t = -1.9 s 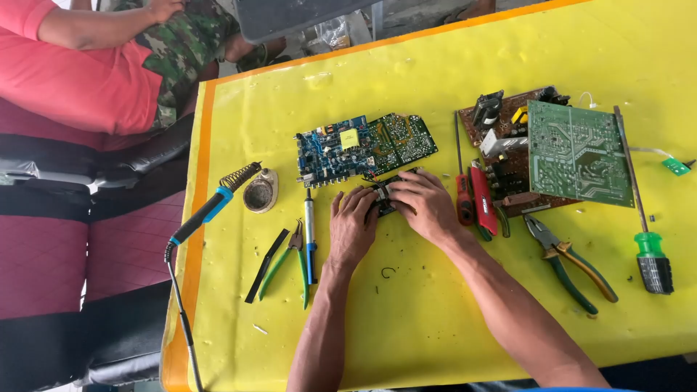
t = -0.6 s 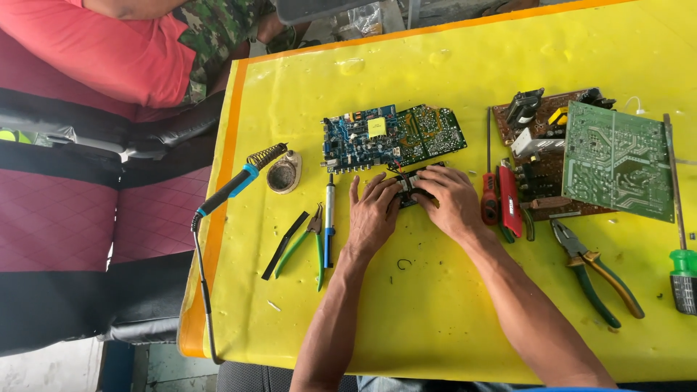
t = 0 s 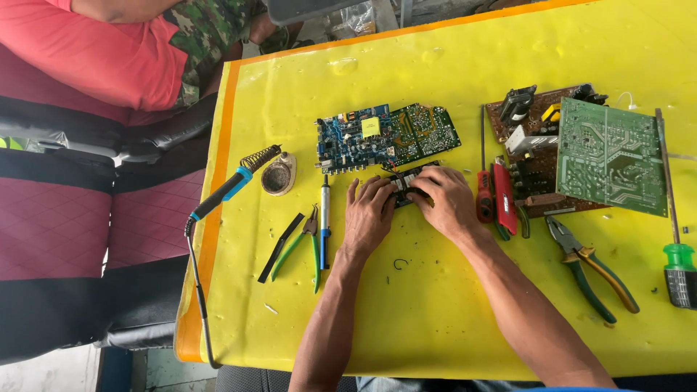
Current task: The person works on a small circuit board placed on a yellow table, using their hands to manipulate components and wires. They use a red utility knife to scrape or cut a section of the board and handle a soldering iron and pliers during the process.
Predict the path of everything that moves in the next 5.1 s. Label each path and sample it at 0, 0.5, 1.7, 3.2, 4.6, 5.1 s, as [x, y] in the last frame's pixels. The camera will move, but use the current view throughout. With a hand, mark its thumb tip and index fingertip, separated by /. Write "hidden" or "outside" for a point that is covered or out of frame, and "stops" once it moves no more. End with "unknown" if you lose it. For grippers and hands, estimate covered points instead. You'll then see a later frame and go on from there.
left hand: [393, 199]/[396, 186] [393, 199]/[396, 184] [394, 198]/[396, 191] [395, 203]/[399, 190] [396, 208]/[396, 202] [396, 208]/[396, 202]
right hand: [413, 193]/[412, 183] [411, 194]/[411, 177] [412, 194]/[412, 182] [416, 189]/[418, 179] [423, 195]/[422, 194] [420, 198]/[418, 193]

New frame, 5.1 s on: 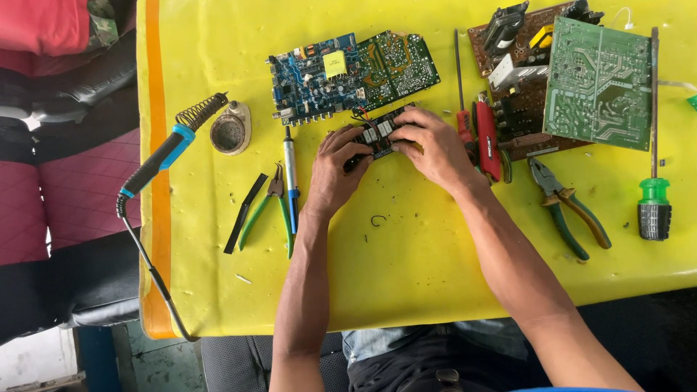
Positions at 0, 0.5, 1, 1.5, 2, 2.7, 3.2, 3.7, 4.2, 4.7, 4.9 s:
left hand: [370, 158]/[369, 152] [371, 158]/[369, 151] [362, 163]/[358, 156] [355, 171]/[354, 158] [355, 169]/[354, 159] [358, 167]/[356, 160] [361, 166]/[358, 151] [350, 149]/[352, 137] [349, 148]/[339, 141] [351, 147]/[336, 133] [350, 142]/[335, 131]
right hand: [396, 145]/[394, 139] [396, 139]/[395, 136] [401, 144]/[399, 141] [400, 142]/[398, 134] [374, 157]/[375, 152] [375, 155]/[374, 151] [400, 140]/[401, 135] [413, 137]/[411, 131] [417, 128]/[413, 123] [403, 137]/[403, 106] [399, 127]/[404, 101]

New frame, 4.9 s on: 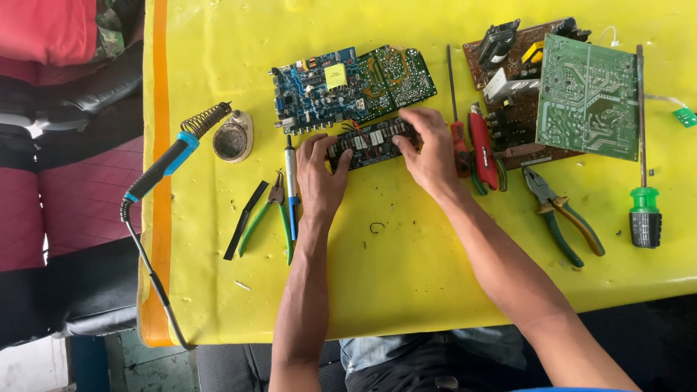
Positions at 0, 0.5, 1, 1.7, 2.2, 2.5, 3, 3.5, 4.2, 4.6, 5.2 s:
left hand: [349, 151]/[335, 140] [341, 152]/[336, 145] [354, 152]/[344, 142] [356, 155]/[348, 142] [353, 162]/[351, 149] stops
right hand: [396, 137]/[401, 112] [404, 137]/[397, 124] [393, 143]/[393, 131] [390, 154]/[388, 138] [392, 158]/[391, 151] [392, 156]/[390, 148] [385, 148]/[385, 146] [381, 153]/[382, 137] [379, 153]/[377, 136] [379, 153]/[376, 130] [382, 148]/[380, 132]

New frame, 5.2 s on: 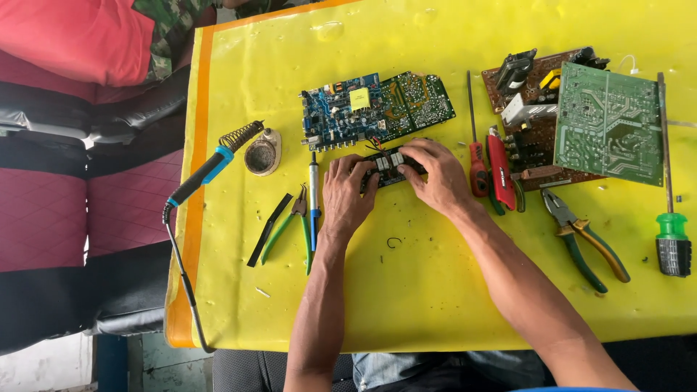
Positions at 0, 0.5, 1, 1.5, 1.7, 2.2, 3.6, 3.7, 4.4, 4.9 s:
right hand: [403, 167]/[401, 152] [401, 167]/[399, 156] [399, 168]/[396, 156] [401, 167]/[402, 155] [401, 168]/[398, 157] [403, 166]/[402, 154] [416, 163]/[412, 156] stops

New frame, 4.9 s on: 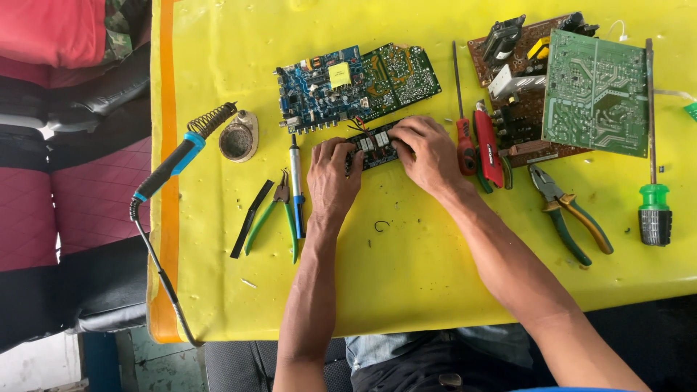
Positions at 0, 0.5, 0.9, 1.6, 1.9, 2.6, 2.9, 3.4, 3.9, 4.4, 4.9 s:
left hand: [360, 153]/[352, 148] [360, 153]/[355, 143] [360, 154]/[357, 146] [361, 156]/[357, 147] [361, 157]/[355, 149] [360, 168]/[354, 152] [364, 169]/[357, 148] [367, 166]/[358, 150] [370, 162]/[360, 147] [371, 161]/[360, 145] [367, 162]/[366, 157]
right hand: [397, 139]/[392, 135] [396, 141]/[392, 133] [396, 141]/[392, 133] [396, 142]/[394, 132] [402, 144]/[403, 133] [400, 144]/[393, 132] [396, 145]/[384, 138] [386, 156]/[383, 140] [389, 152]/[384, 139] [385, 151]/[382, 140] [389, 151]/[382, 145]

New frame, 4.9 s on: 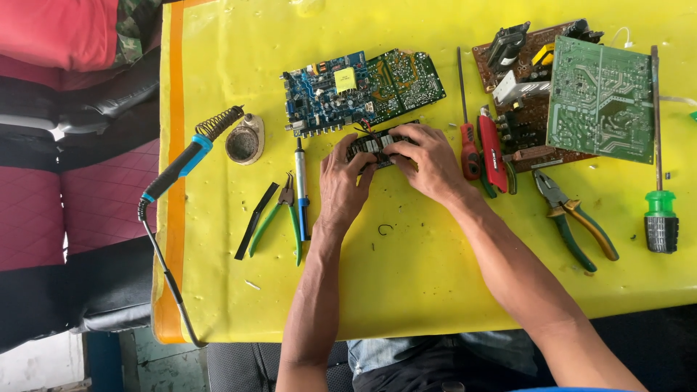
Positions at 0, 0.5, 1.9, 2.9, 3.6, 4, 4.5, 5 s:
left hand: [372, 166]/[371, 162] [373, 169]/[372, 159] [373, 169]/[371, 163] [364, 170]/[361, 166] [369, 172]/[362, 148] [375, 170]/[363, 149] [375, 170]/[359, 147] [369, 170]/[352, 153]
right hand: [394, 156]/[387, 150] [396, 158]/[389, 156] [398, 149]/[399, 149] [409, 155]/[405, 152] [391, 157]/[388, 142] [392, 157]/[394, 139] [393, 158]/[392, 141] [389, 155]/[390, 130]

